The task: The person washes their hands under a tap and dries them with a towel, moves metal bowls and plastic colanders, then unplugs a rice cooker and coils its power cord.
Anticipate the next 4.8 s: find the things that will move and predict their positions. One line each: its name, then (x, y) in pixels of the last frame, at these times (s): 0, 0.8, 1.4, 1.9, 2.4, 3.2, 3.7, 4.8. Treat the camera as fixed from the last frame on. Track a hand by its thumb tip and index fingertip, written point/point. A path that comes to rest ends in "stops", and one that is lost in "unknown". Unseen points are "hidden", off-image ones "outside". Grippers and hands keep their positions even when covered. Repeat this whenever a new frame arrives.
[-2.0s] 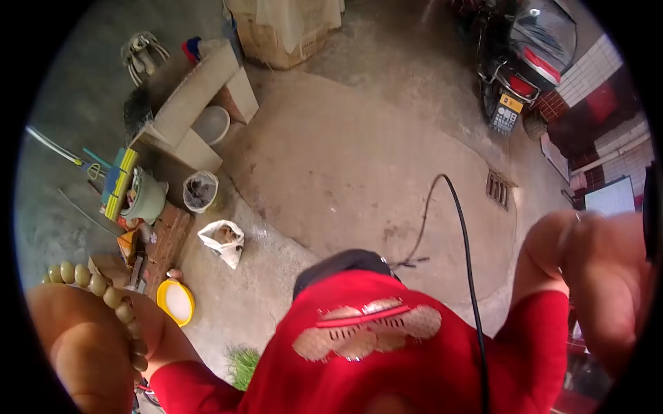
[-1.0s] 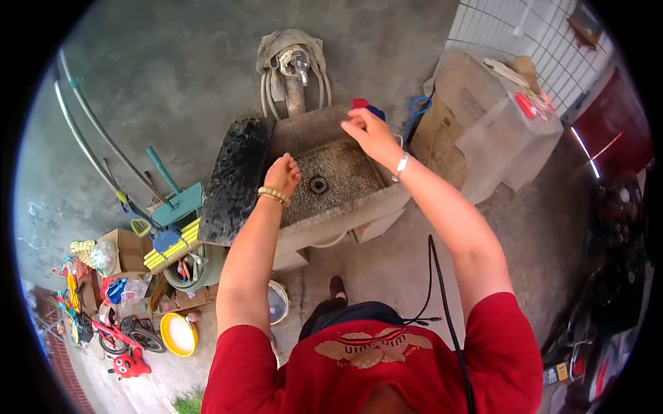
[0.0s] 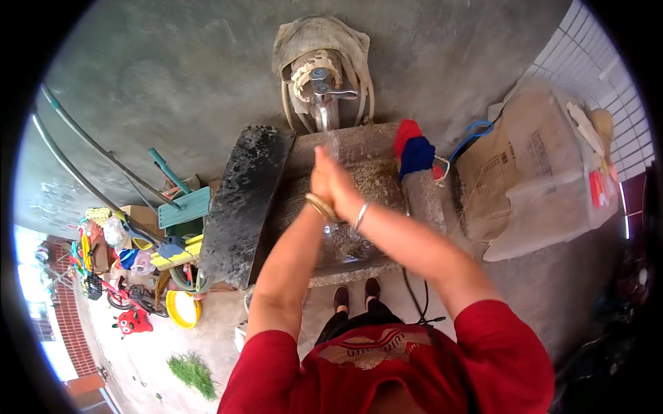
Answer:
left hand: (334, 155)/(345, 150) (341, 168)/(337, 157) (320, 162)/(328, 157) (331, 169)/(346, 166) (336, 163)/(345, 154) (329, 148)/(336, 154) (340, 166)/(340, 156) (353, 181)/(349, 172)
right hand: (331, 152)/(327, 151) (345, 159)/(332, 165) (331, 161)/(323, 158) (318, 180)/(323, 173) (344, 157)/(336, 157) (340, 160)/(336, 159) (345, 150)/(335, 160) (329, 173)/(318, 175)

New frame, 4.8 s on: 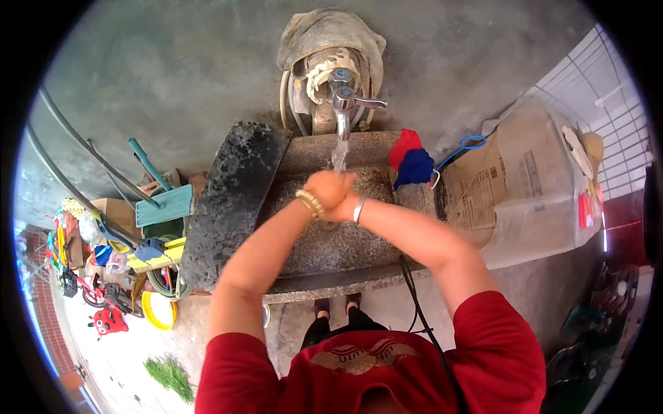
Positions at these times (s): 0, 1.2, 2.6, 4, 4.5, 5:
chrome tap lever: (372, 103) (372, 103) (372, 103) (378, 99) (354, 115) (342, 114)
left hand: (356, 191)/(351, 181) (332, 157)/(338, 152) (319, 180)/(327, 178) (342, 168)/(348, 166) (337, 175)/(338, 167) (310, 208)/(297, 195)
right hand: (328, 180)/(316, 181) (340, 157)/(329, 161) (317, 154)/(317, 163) (393, 122)/(392, 109) (377, 197)/(392, 147) outside

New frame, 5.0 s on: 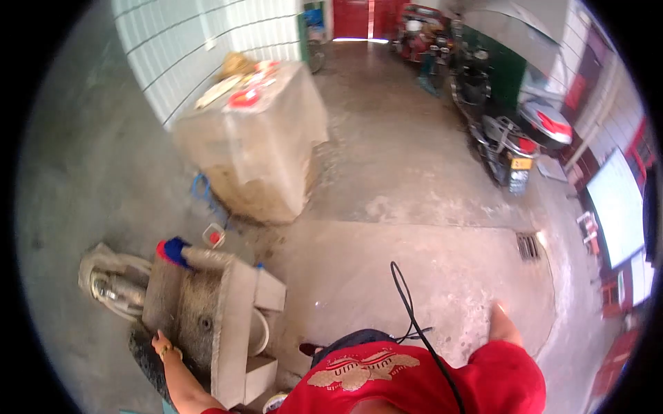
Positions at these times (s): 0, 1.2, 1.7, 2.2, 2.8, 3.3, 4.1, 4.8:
left hand: (160, 330)/(156, 333) (569, 248)/(566, 242) (578, 284)/(574, 284) (602, 332)/(602, 331) (601, 336)/(600, 335) (621, 335)/(621, 334) (629, 319)/(628, 320) (633, 304)/(632, 305)
right hand: (486, 302)/(486, 303) outside outside outside unknown

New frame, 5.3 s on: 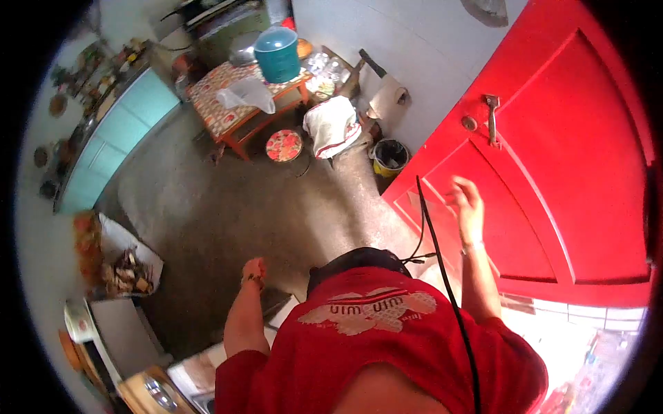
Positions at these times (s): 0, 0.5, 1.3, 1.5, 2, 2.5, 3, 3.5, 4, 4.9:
beige hand towel: (386, 100) (386, 93) (324, 45) (263, 57) (186, 131) (202, 130) (192, 138) (167, 117) (168, 112) (201, 98)
left hand: (261, 261)/(262, 264) (257, 282)/(254, 285) (272, 85)/(273, 86) (278, 84)/(277, 81) (197, 107)/(196, 104) (228, 109)/(227, 102) (215, 110)/(214, 98) (175, 91)/(167, 85) (165, 90)/(157, 88) (203, 105)/(203, 101)
right hand: (458, 188)/(457, 178) (402, 99)/(405, 104) (332, 42)/(329, 40) (270, 63)/(265, 62) (222, 110)/(216, 111) (192, 189)/(183, 197) (188, 155)/(180, 166) (179, 102)/(170, 119) (163, 80)/(148, 99) (200, 106)/(194, 107)

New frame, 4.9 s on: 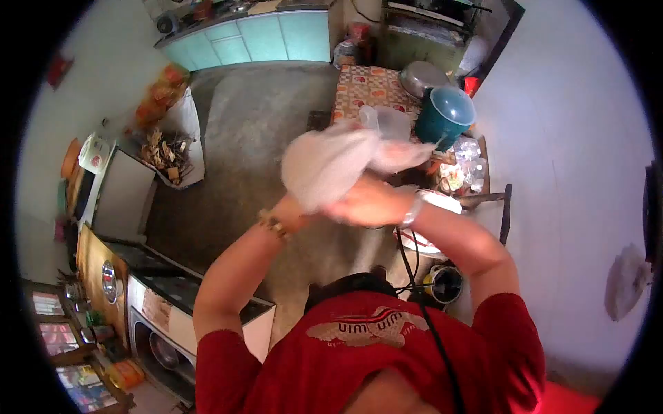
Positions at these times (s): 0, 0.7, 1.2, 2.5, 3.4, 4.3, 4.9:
beige hand towel: (337, 164) (362, 192) (384, 175) (506, 237) (489, 245) hidden hidden
left hand: (333, 178)/(337, 166) (361, 179)/(370, 171) (375, 157)/(381, 144) (448, 189)/(445, 188) (281, 303)/(280, 304) (223, 147)/(223, 146) (201, 174)/(203, 175)
right hand: (325, 198)/(319, 183) (374, 160)/(353, 165) (399, 138)/(397, 150) (529, 237)/(529, 239) (495, 240)/(504, 237) (345, 161)/(347, 164) (301, 79)/(304, 81)

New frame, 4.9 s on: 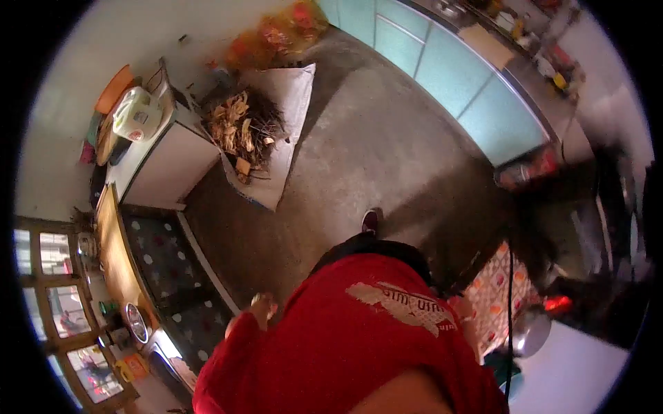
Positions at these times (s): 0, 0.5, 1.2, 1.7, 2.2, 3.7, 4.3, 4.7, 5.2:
large steel bowl: (529, 331) (529, 331) (529, 331) (529, 331) (532, 335) (484, 307) (355, 286) (264, 349) outside
left hand: (271, 294)/(274, 294) (310, 151)/(311, 153) (385, 108)/(385, 107) (555, 230)/(550, 226) (553, 315)/(547, 310) (520, 325)/(516, 324) (388, 336)/(389, 335) (302, 391)/(307, 390) outside
right hand: (454, 292)/(454, 288) (469, 192)/(466, 193) (485, 325)/(487, 327) (509, 345)/(502, 348) (520, 359)/(505, 358) (455, 292)/(446, 288) (306, 245)/(316, 245) (197, 312)/(211, 311) (139, 359)/(142, 357)

